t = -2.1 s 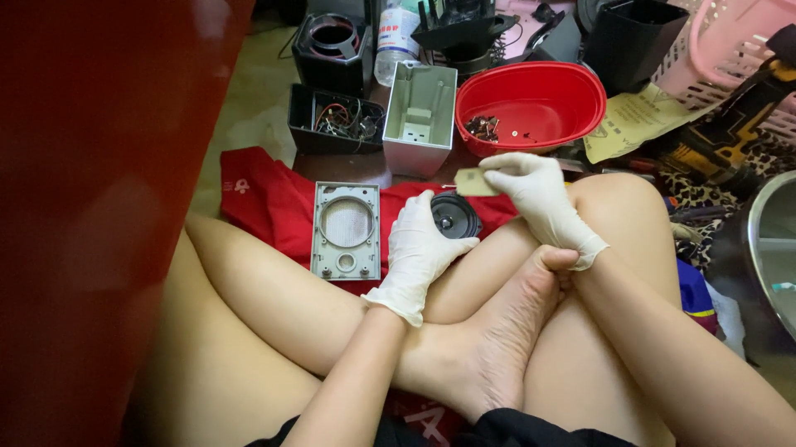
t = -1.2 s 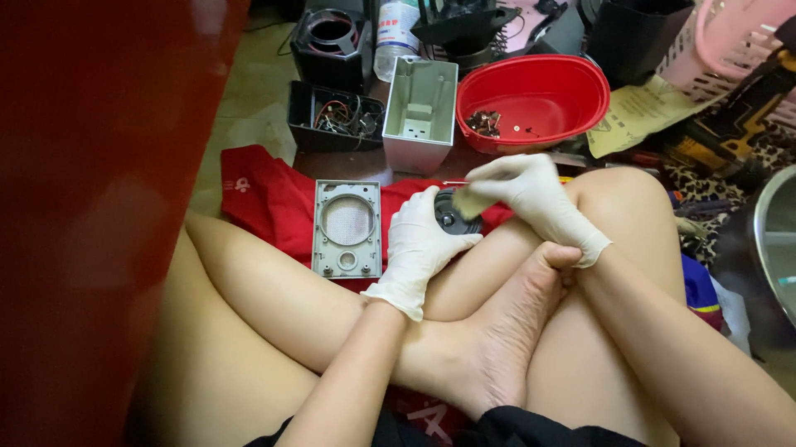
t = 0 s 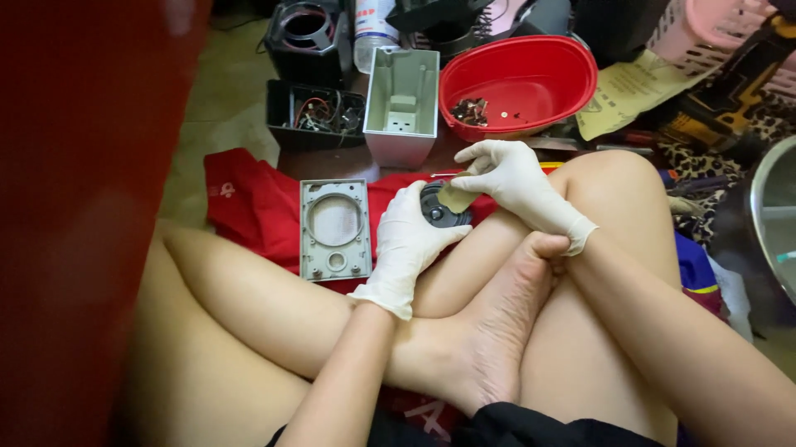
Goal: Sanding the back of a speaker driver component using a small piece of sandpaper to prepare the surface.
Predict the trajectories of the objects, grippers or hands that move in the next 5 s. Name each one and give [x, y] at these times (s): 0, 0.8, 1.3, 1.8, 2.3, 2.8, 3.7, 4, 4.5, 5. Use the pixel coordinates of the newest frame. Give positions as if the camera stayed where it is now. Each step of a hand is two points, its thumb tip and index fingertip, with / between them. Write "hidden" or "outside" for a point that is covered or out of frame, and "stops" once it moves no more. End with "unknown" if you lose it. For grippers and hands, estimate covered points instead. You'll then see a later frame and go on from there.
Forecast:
small piece of sandpaper: [458, 196] [462, 192] [458, 202] [461, 198] [463, 187] [460, 184] [464, 169] [457, 176] [450, 196] [457, 202]
right hand: [456, 190]/[455, 162] [460, 185]/[464, 171] [454, 197]/[457, 181] [459, 192]/[458, 177] [462, 178]/[464, 167] [457, 176]/[461, 165] [463, 162]/[471, 154] [454, 169]/[458, 158] [447, 190]/[449, 175] [455, 200]/[459, 183]

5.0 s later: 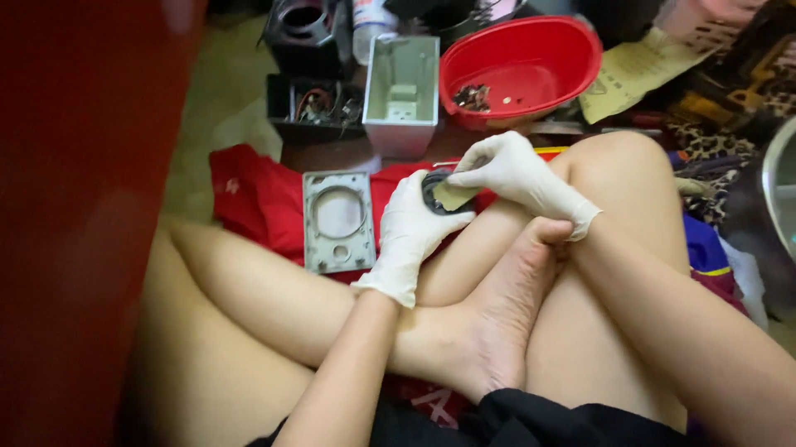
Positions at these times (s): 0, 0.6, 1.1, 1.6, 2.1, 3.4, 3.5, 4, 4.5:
black speaker driver: [446, 194] [439, 195] [446, 194] [449, 194] [439, 199] [440, 198] [443, 199] [441, 200] [444, 210]
small piece of sandpaper: [454, 194] [457, 199] [467, 192] [466, 189] [454, 189] [453, 190] [459, 182] [453, 177] [452, 165]
left hand: [471, 223]/[437, 186] [471, 220]/[425, 174] [483, 220]/[434, 173] [481, 220]/[436, 174] [474, 219]/[425, 181] [475, 218]/[416, 178] [474, 221]/[417, 181] [469, 204]/[429, 185] [424, 191]/[433, 176]
right hand: [452, 192]/[455, 174] [456, 185]/[460, 175] [466, 184]/[468, 175] [464, 180]/[468, 172] [455, 179]/[459, 171] [451, 187]/[450, 165] [453, 183]/[452, 162] [454, 176]/[458, 160] [452, 165]/[461, 148]

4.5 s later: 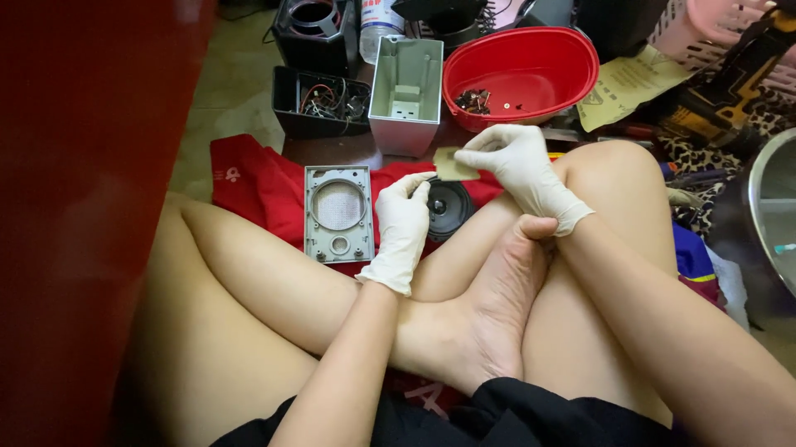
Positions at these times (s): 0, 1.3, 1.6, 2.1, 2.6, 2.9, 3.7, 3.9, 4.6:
small piece of sandpaper: [454, 164] [446, 175] [450, 169] [458, 166] [454, 173] [449, 180] [456, 166] [448, 183] [449, 174]
right hand: [454, 164]/[463, 148] [449, 173]/[453, 154] [453, 168]/[458, 151] [462, 166]/[468, 151] [452, 168]/[459, 152] [450, 177]/[455, 159] [458, 163]/[463, 149] [447, 180]/[453, 161] [453, 171]/[455, 155]

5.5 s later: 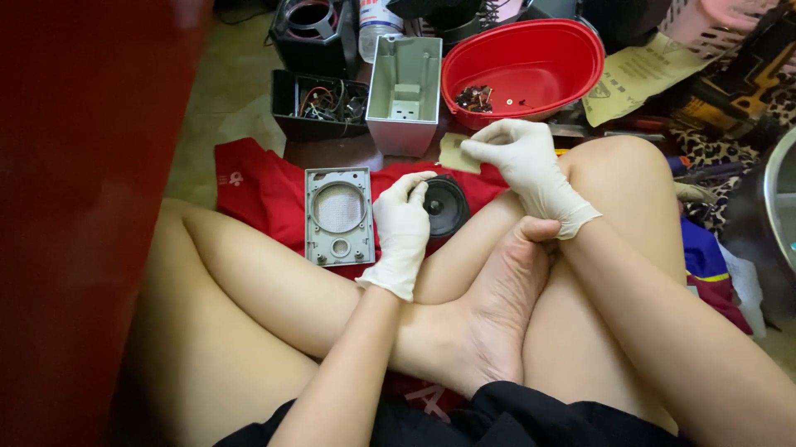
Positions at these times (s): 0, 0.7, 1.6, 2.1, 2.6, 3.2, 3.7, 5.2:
black speaker driver: [440, 206] [436, 192] stops
small piece of sandpaper: [459, 153] [460, 150] [453, 154] [446, 166] [448, 173] [457, 160] [461, 149] [446, 178]
left hand: [425, 188]/[436, 178] [439, 179]/[439, 176] [459, 188]/[417, 162] [465, 190]/[411, 148] [457, 188]/[409, 155] [461, 193]/[418, 154] stops
right hand: [460, 150]/[469, 138] [462, 145]/[469, 137] [463, 140]/[466, 136] [452, 154]/[452, 143] [453, 164]/[454, 151] [461, 151]/[464, 141] [468, 142]/[472, 131] [451, 173]/[452, 157]

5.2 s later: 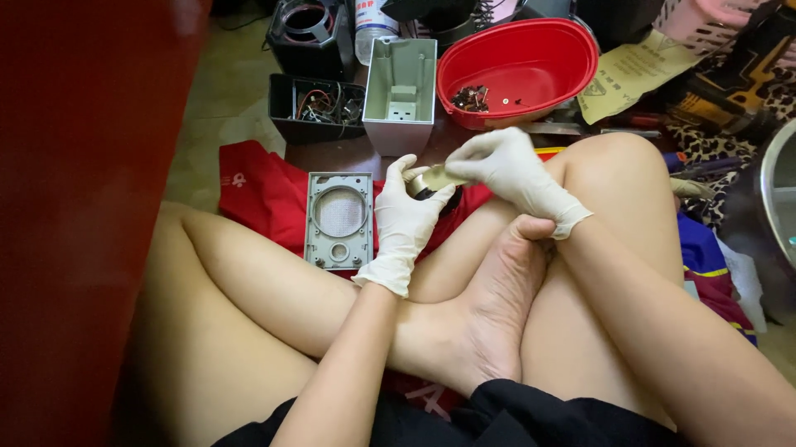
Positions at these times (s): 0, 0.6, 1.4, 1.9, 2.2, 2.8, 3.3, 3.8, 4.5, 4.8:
small piece of sandpaper: [443, 176] [463, 140] [460, 144] [464, 142] [462, 144] [457, 149] [441, 189] [447, 186] [458, 157] [451, 165]
left hand: [455, 189]/[417, 157] [454, 185]/[419, 151] [410, 193]/[404, 153] [429, 225]/[435, 167] [435, 238]/[437, 154] [447, 220]/[432, 158] [453, 211]/[412, 151] [461, 205]/[422, 163] [457, 215]/[426, 168] [453, 216]/[424, 169]
right hand: [449, 171]/[449, 155] [468, 133]/[475, 123] [468, 137]/[473, 128] [473, 134]/[478, 125] [471, 134]/[475, 127] [467, 141]/[470, 133] [437, 179]/[437, 163] [445, 176]/[449, 160] [461, 150]/[464, 138] [453, 155]/[455, 144]

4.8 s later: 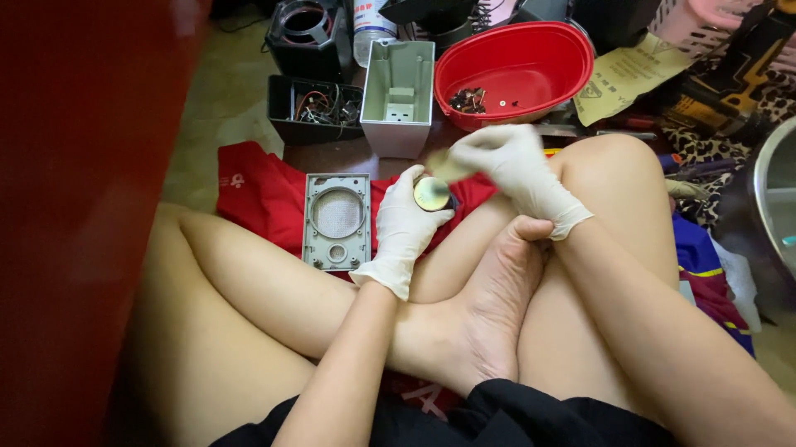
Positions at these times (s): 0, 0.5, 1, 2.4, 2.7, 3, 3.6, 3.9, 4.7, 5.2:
black speaker driver: [433, 196] [431, 196] [432, 196] [428, 194] [430, 193] [430, 187] [428, 183] [428, 184] [408, 181] [407, 180]
small piece of sandpaper: [448, 165] [443, 181] [440, 186] [435, 189] [448, 158] [458, 142] [459, 141] [458, 143] [437, 150] [444, 145]
left hand: [450, 216]/[421, 170] [448, 215]/[422, 170] [447, 216]/[424, 171] [461, 213]/[420, 175] [466, 211]/[422, 173] [455, 187]/[416, 163] [441, 170]/[417, 164] [441, 169]/[418, 166] [377, 160]/[393, 158] [376, 160]/[398, 160]
right hand: [450, 155]/[452, 144] [445, 165]/[446, 156] [444, 175]/[444, 162] [441, 181]/[438, 167] [454, 151]/[455, 141] [465, 138]/[470, 126] [462, 143]/[466, 132] [464, 137]/[470, 128] [445, 155]/[447, 145] [453, 148]/[453, 143]

